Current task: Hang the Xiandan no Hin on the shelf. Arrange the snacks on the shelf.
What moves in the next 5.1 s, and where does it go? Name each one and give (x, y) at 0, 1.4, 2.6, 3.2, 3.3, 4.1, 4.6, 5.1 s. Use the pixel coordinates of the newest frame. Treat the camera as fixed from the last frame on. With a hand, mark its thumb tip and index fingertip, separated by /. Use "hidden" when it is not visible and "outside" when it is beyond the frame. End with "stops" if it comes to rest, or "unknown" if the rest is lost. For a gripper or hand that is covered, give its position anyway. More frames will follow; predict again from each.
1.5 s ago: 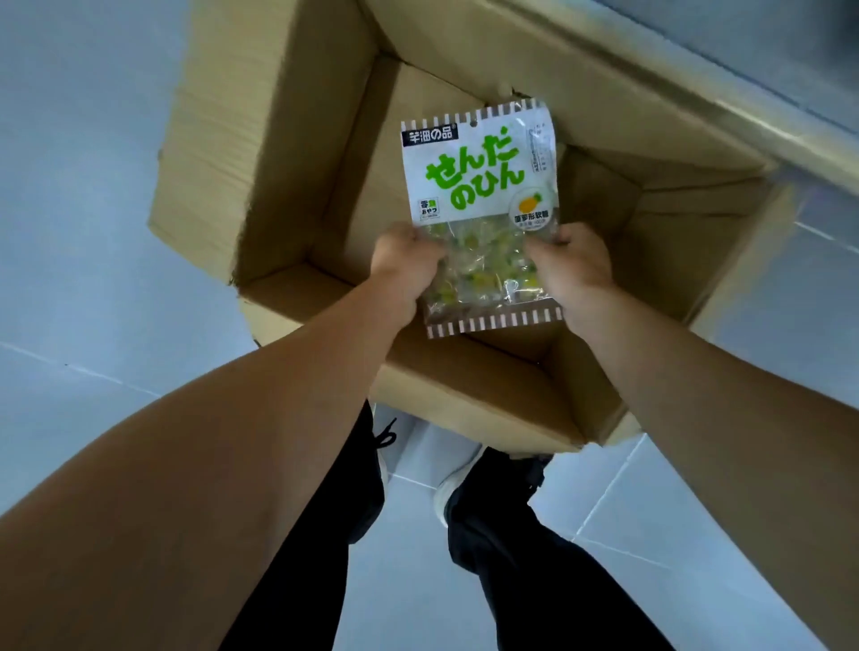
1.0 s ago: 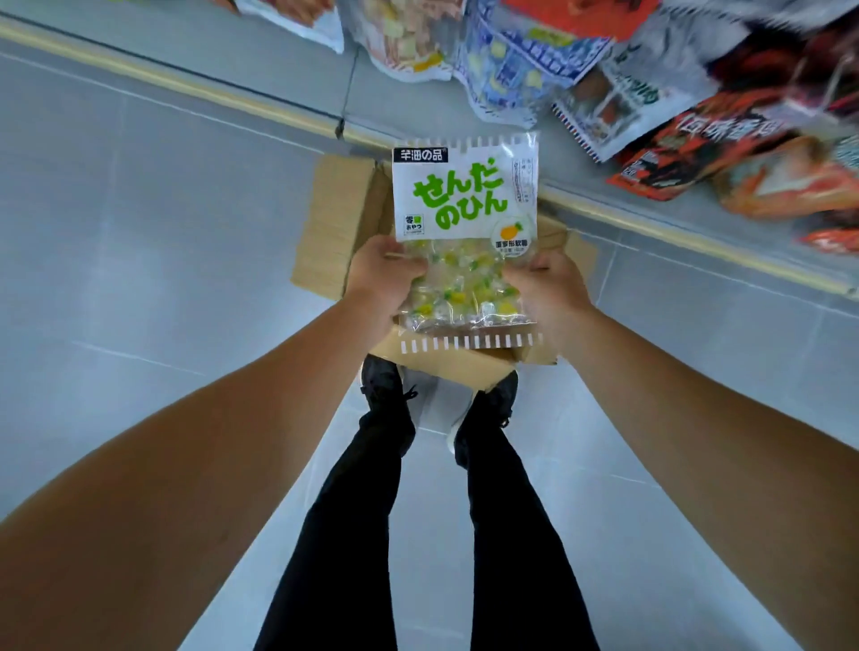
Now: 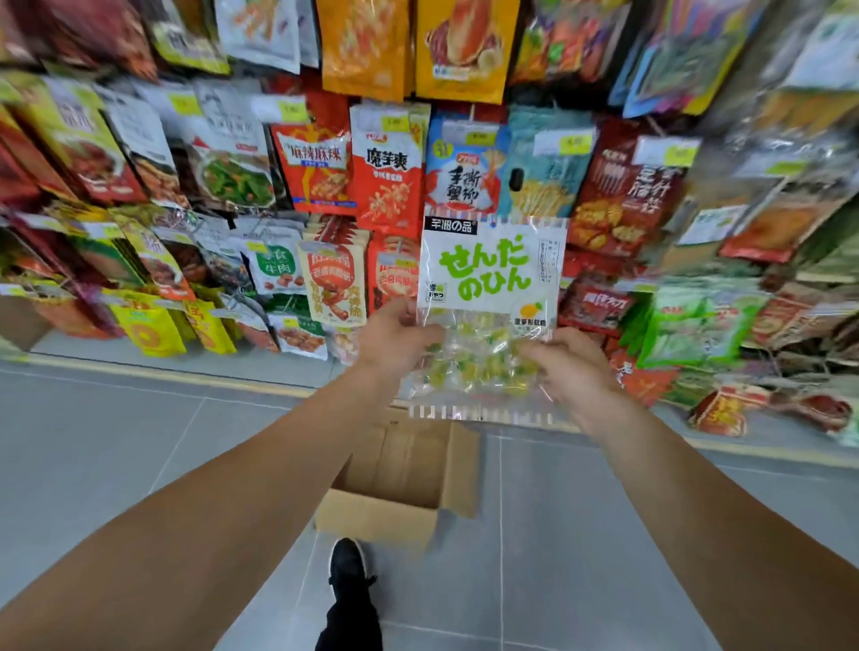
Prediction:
white and clear pineapple candy bag with green lettering: (487, 317) outside outside outside outside outside outside outside
left hand: (445, 339)/(431, 328) outside outside outside outside outside outside outside
right hand: (514, 342)/(530, 345) outside outside outside outside outside outside outside

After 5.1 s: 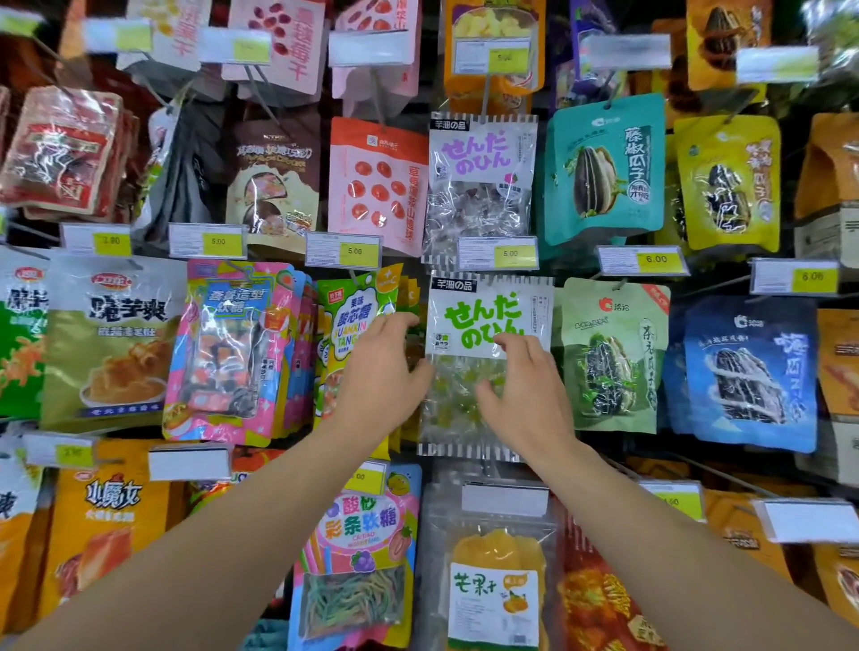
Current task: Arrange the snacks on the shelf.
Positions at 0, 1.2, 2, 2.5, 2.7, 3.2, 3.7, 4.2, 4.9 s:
yellow-green Suanxin Tang candy bag: (354, 336) (361, 358) (355, 356) (353, 359) (354, 360) (352, 357) (360, 351) stops
left hand: (424, 357)/(413, 315) (304, 369)/(292, 330) (298, 374)/(291, 331) (286, 371)/(281, 334) (278, 374)/(266, 333) (299, 379)/(285, 356) (304, 365)/(299, 342) (302, 368)/(298, 341) (193, 357)/(178, 345)
right hand: (481, 375)/(497, 334) (371, 379)/(386, 382) (371, 372)/(399, 335) (346, 371)/(375, 331) (344, 370)/(371, 330) (352, 380)/(393, 338) (353, 370)/(394, 335) (350, 378)/(387, 342) (265, 378)/(287, 355)

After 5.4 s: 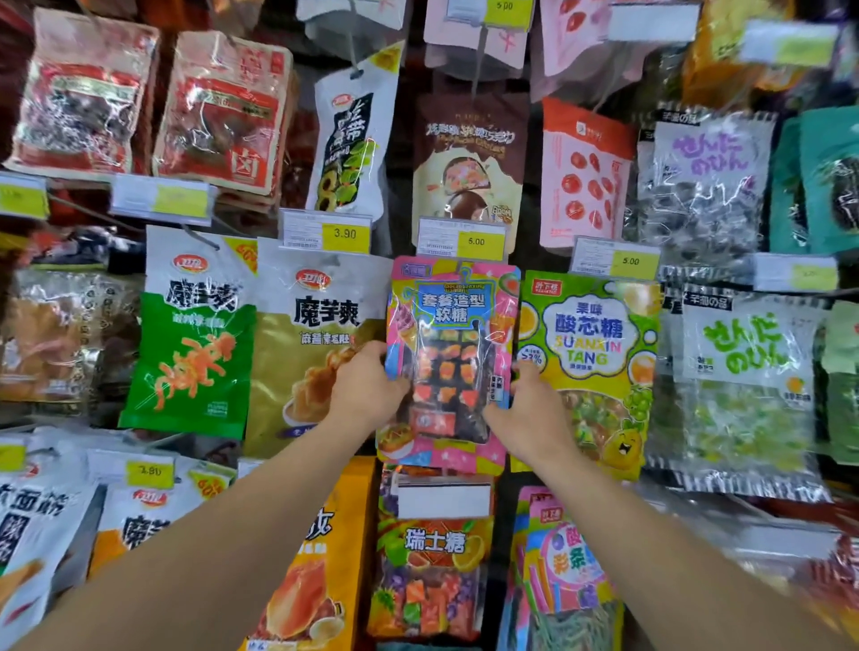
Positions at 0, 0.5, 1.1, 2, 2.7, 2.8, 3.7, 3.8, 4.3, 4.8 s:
yellow-green Suanxin Tang candy bag: (584, 372) (584, 372) (576, 377) (581, 379) (585, 379) (587, 380) (597, 383) (597, 380) (578, 372) (583, 376)
left hand: (404, 379)/(392, 353) (417, 348)/(395, 318) (560, 378)/(548, 326) (564, 373)/(537, 326) (563, 381)/(540, 323) (563, 384)/(544, 325) (586, 399)/(542, 353) (587, 399)/(542, 351) (591, 390)/(542, 350) (583, 382)/(540, 340)
right hand: (482, 402)/(510, 363) (528, 383)/(548, 351) (598, 397)/(632, 357) (620, 394)/(647, 354) (622, 404)/(654, 358) (622, 405)/(654, 362) (676, 390)/(665, 409) (678, 390)/(665, 405) (615, 398)/(638, 349) (634, 384)/(648, 353)

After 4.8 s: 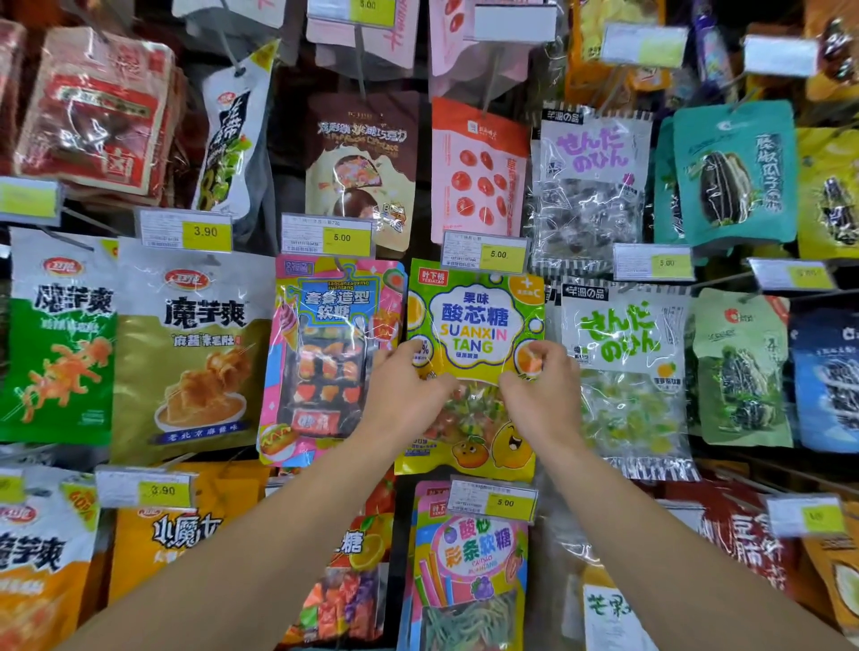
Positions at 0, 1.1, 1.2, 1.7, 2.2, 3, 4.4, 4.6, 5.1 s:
olive and white konjac snack bag: (192, 350) (192, 350) (192, 350) (192, 350) (192, 350) (192, 350) (189, 347) (197, 350) (212, 354)
left hand: (453, 374)/(421, 334) (455, 382)/(429, 336) (466, 382)/(442, 337) (480, 383)/(444, 349) (456, 384)/(443, 339) (387, 406)/(383, 366) (109, 335)/(116, 350) (121, 344)/(109, 353) (133, 347)/(141, 349)
right hand: (507, 375)/(525, 343) (515, 373)/(533, 350) (508, 379)/(535, 339) (480, 381)/(515, 340) (495, 396)/(518, 353) (466, 439)/(454, 385) (209, 421)/(258, 369) (179, 405)/(249, 352) (210, 398)/(253, 342)

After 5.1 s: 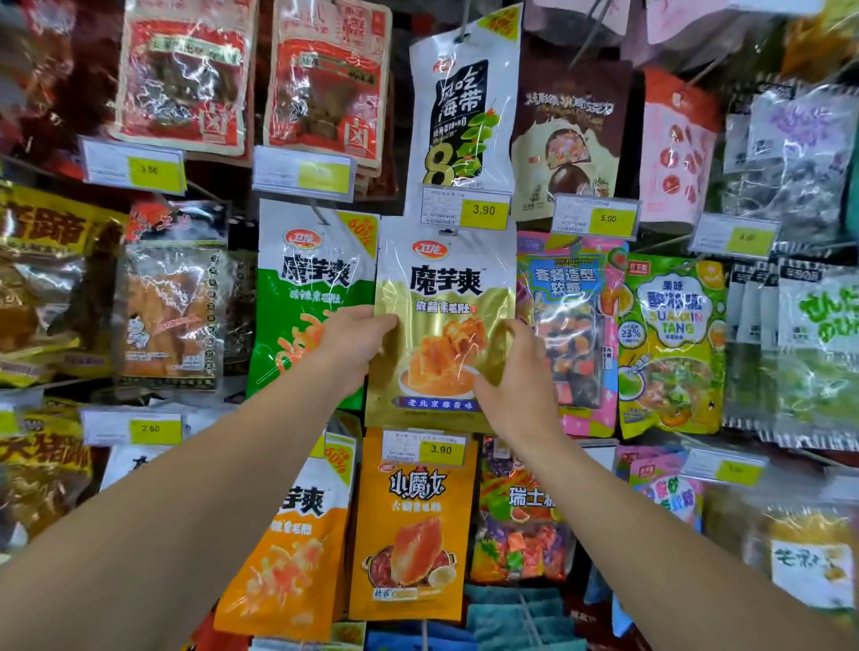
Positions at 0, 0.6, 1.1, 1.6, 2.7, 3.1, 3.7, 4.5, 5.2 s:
pink rainbow sour strip candy bag: (667, 497) (667, 497) (667, 497) (667, 497) (678, 535) (677, 530) (678, 535) (689, 538) (696, 531)
left hand: (393, 319)/(399, 321) (394, 338)/(394, 346) (382, 338)/(365, 313) (446, 491)/(435, 458) (652, 541)/(626, 533) (613, 514)/(628, 529) (606, 507)/(622, 521) (615, 515)/(624, 527) (617, 516)/(625, 527)
right hand: (473, 368)/(507, 317) (469, 379)/(499, 330) (464, 395)/(487, 344) (481, 530)/(499, 470) (710, 591)/(715, 549) (703, 562)/(718, 510) (690, 548)/(723, 499) (700, 555)/(724, 508) (716, 575)/(705, 534)

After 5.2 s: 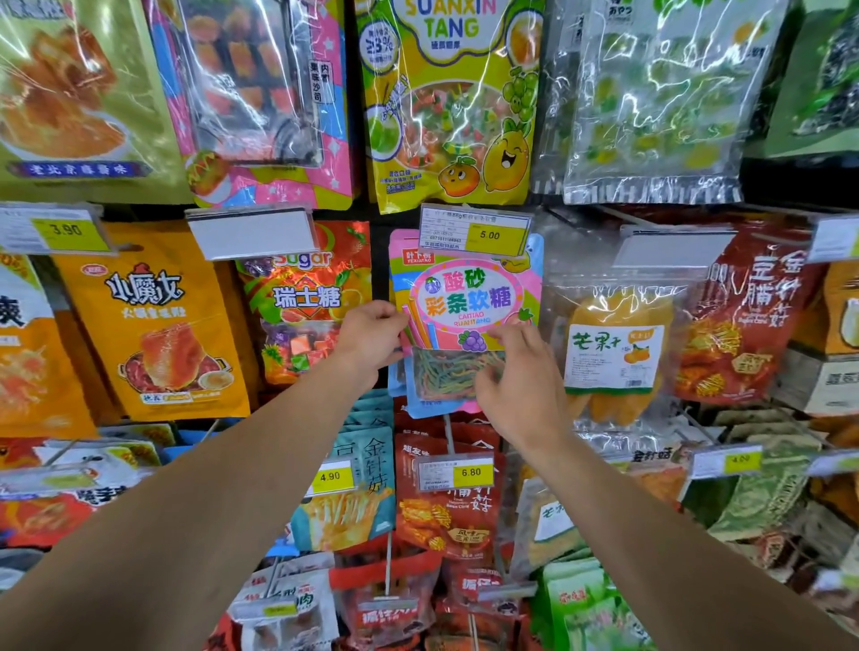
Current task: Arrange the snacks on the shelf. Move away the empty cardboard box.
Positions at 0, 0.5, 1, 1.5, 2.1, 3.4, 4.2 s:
pink rainbow sour strip candy bag: (464, 319) (453, 320) (454, 322) (450, 319) (454, 319) (392, 347) hidden
left hand: (405, 314)/(406, 324) (402, 314)/(395, 325) (399, 315)/(401, 324) (392, 297)/(397, 309) (394, 300)/(397, 307) (260, 501)/(259, 504) outside
right hand: (485, 364)/(491, 325) (467, 363)/(475, 322) (463, 371)/(472, 309) (445, 379)/(450, 306) (451, 378)/(450, 307) (293, 560)/(329, 465) outside

